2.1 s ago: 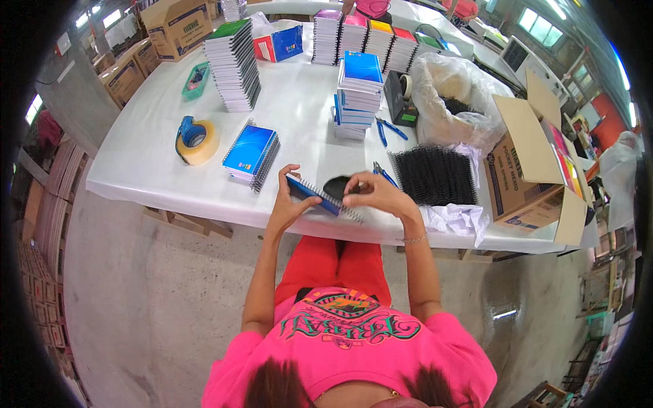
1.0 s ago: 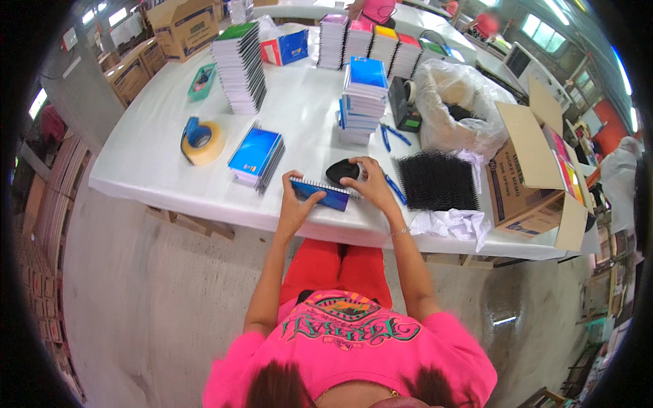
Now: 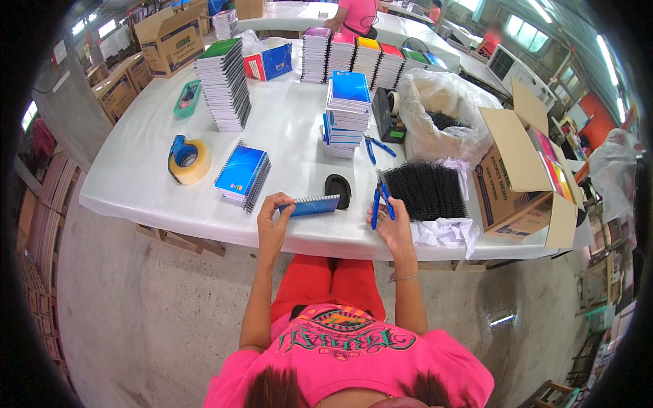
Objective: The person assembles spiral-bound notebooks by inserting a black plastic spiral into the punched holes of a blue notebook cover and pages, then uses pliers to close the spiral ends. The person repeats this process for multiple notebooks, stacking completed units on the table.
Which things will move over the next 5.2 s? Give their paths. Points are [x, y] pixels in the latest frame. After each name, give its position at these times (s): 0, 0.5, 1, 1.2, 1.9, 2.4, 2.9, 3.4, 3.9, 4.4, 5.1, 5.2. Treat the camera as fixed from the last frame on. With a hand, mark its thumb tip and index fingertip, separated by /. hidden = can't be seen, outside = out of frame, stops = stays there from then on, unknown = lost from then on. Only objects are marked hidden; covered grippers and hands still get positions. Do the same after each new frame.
blue spiral notebook: [310, 206] [310, 210] [295, 203] [294, 203] [308, 199] [310, 197] [310, 198] [309, 197] [307, 200] [236, 145] [249, 162] [247, 164]
blue-handled pliers: [382, 202] [381, 211] [381, 215] [371, 217] [353, 209] [299, 230] [295, 230] [295, 232] [307, 224] [358, 202] stops
left hand: [293, 207]/[290, 201] [295, 210]/[291, 199] [278, 202]/[276, 198] [277, 202]/[273, 197] [296, 206]/[292, 197] [291, 207]/[291, 197] [288, 210]/[290, 198] [288, 212]/[290, 199] [290, 209]/[289, 199] [209, 125]/[219, 108] [253, 160]/[247, 145] [247, 163]/[241, 146]
right hand: [390, 200]/[377, 195] [395, 206]/[376, 197] [392, 207]/[371, 196] [383, 207]/[362, 200] [348, 203]/[347, 186] [302, 235]/[303, 209] [300, 235]/[298, 211] [299, 235]/[299, 213] [310, 231]/[307, 215] [353, 204]/[360, 188] stops

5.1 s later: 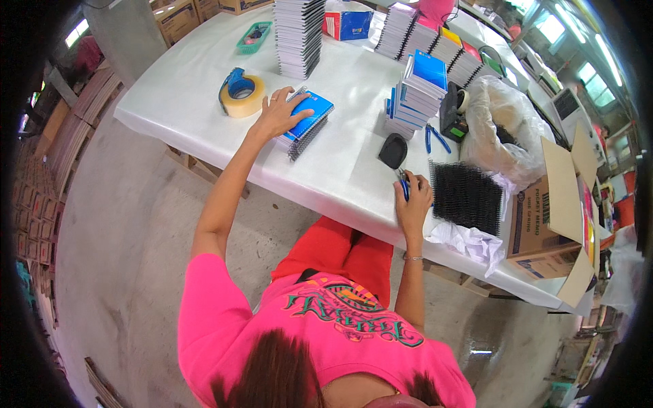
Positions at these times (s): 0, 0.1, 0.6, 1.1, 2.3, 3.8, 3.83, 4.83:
blue spiral notebook: hidden hidden hidden hidden [424, 69] [393, 122] [385, 136] [365, 174]
left hand: [310, 111]/[307, 94] [303, 112]/[300, 95] [296, 113]/[296, 98] [319, 135]/[299, 89] [338, 156]/[343, 150] [349, 155]/[344, 125] [353, 158]/[350, 128] [391, 190]/[375, 173]
right hand: [396, 186]/[408, 173] [397, 185]/[408, 173] [396, 186]/[407, 173] [394, 185]/[405, 173] [403, 172]/[413, 161] [409, 145]/[415, 131] [402, 154]/[408, 140] [492, 221]/[496, 221]

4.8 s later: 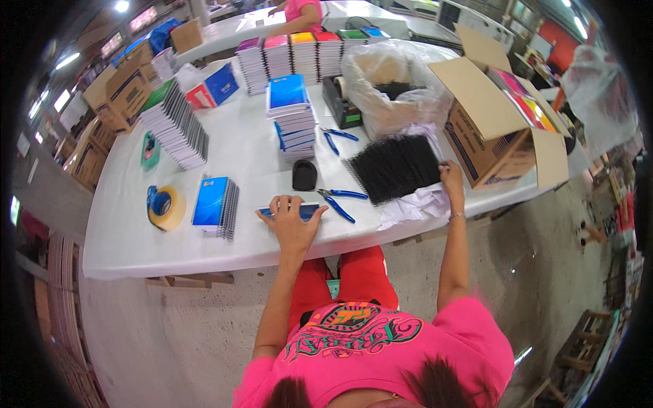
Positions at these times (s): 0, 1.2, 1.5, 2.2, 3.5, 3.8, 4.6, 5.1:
blue spiral notebook: [291, 212] [280, 221] [280, 220] [279, 218] [280, 218] [279, 219] [281, 220] [284, 222]
black plastic spiral coil: hidden [366, 187] [321, 201] [314, 208] [312, 209] [314, 210] [311, 209] [332, 220]
left hand: [321, 210]/[300, 205] [309, 216]/[298, 212] [310, 214]/[301, 209] [308, 214]/[301, 209] [307, 216]/[302, 208] [305, 216]/[302, 204] [298, 216]/[290, 198] [293, 222]/[268, 209]
right hand: [435, 165]/[439, 162] [381, 160]/[374, 156] [327, 205]/[321, 196] [322, 208]/[316, 206] [317, 212]/[313, 207] [316, 211]/[317, 209] [306, 209]/[310, 204] [310, 200]/[308, 193]

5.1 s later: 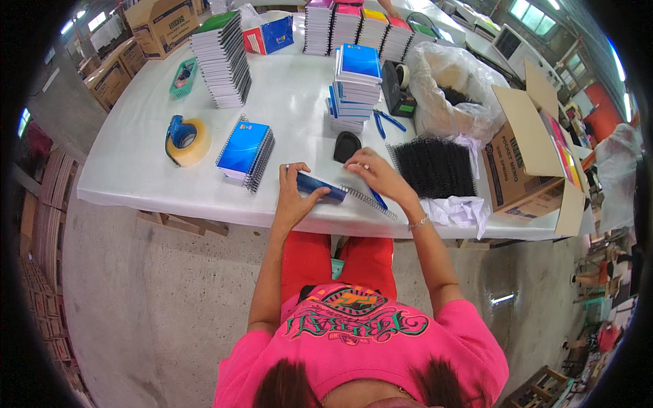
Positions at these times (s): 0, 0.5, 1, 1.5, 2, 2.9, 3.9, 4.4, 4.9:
blue-handled pliers: [377, 197] [377, 197] [377, 197] [377, 197] [377, 197] [377, 197] [340, 192] [312, 205] [326, 213]
black rounded pad: [347, 147] [347, 148] [361, 177] [343, 182] [338, 173] [318, 166] [347, 158] stops
black plastic spiral coil: [367, 201] [362, 201] [359, 209] [350, 204] [337, 196] [322, 186] [329, 173] stops
left hand: [327, 190]/[306, 169] [325, 189]/[299, 159] [328, 194]/[294, 149] [331, 196]/[290, 146] [331, 195]/[297, 150] [329, 194]/[299, 151] [309, 181]/[308, 174] [304, 187]/[308, 176] [305, 187]/[307, 174]
right hand: [351, 174]/[350, 166] [344, 167]/[352, 152] [362, 184]/[358, 183] [353, 181]/[352, 179] [349, 178]/[347, 178] [327, 174]/[331, 172] [340, 205]/[349, 180] [313, 215]/[319, 191] [332, 194]/[318, 205]

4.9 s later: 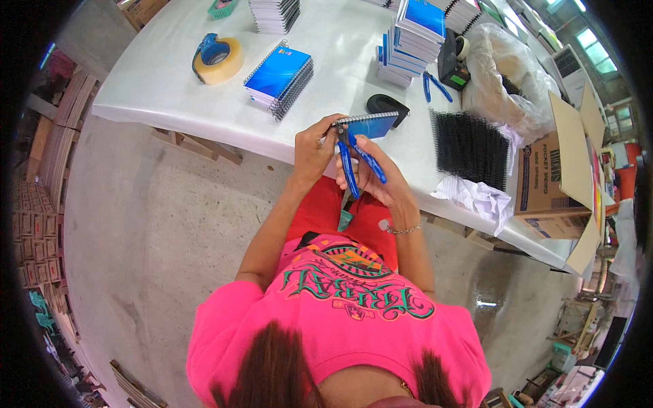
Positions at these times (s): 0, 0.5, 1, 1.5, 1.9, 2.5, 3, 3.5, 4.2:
blue spiral notebook: [366, 126] [275, 60] [277, 68] stops
blue unbound notebook: [424, 16] [424, 16] [424, 16] [424, 16] [424, 16] [438, 19] [372, 121] [369, 129] [371, 129]
blue-handled pliers: [354, 157] [413, 132] [412, 133] [412, 133] [421, 140] stops
black plastic spiral coil: [368, 117] [258, 44] [263, 54] [265, 53] [265, 56] [265, 56] [265, 56] hidden hidden
left hand: [335, 126]/[340, 114] [251, 55]/[246, 53] [250, 71]/[244, 73] [253, 72]/[249, 72] [252, 71]/[247, 73] [240, 74]/[232, 68] [249, 70]/[239, 48] [257, 104]/[292, 49] [258, 108]/[299, 52]
right hand: [364, 140]/[346, 148] [405, 131]/[421, 121] [403, 134]/[418, 122] [403, 134]/[417, 122] [413, 119]/[428, 109] [438, 23]/[443, 28] [388, 128]/[388, 108] [390, 136]/[389, 119] [393, 138]/[392, 118]

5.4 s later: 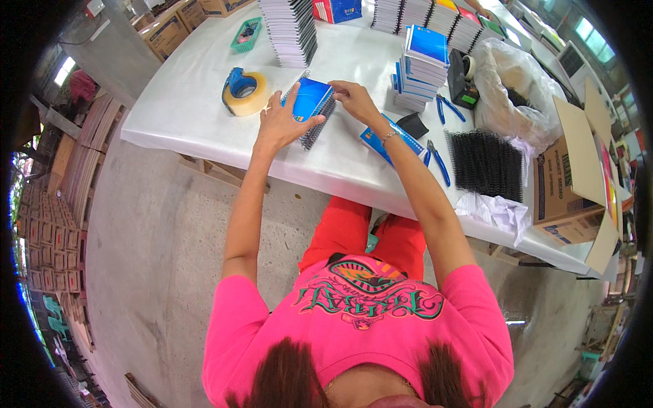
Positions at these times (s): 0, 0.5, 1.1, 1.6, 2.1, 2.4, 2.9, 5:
blue unbound notebook: [388, 141] [388, 141] [388, 141] [388, 141] [388, 141] [388, 141] [388, 141] [402, 150]
left hand: [322, 121]/[294, 83] [291, 121]/[280, 84] [282, 114]/[258, 96] [279, 101]/[301, 102] [281, 97]/[305, 100] [279, 98]/[304, 103] [269, 111]/[273, 102] [378, 142]/[387, 124]
right hand: [332, 95]/[328, 84] [336, 98]/[328, 84] [323, 74]/[323, 82] [309, 67]/[323, 84] [310, 69]/[322, 82] [310, 68]/[322, 83] [321, 122]/[325, 115] [402, 155]/[413, 128]

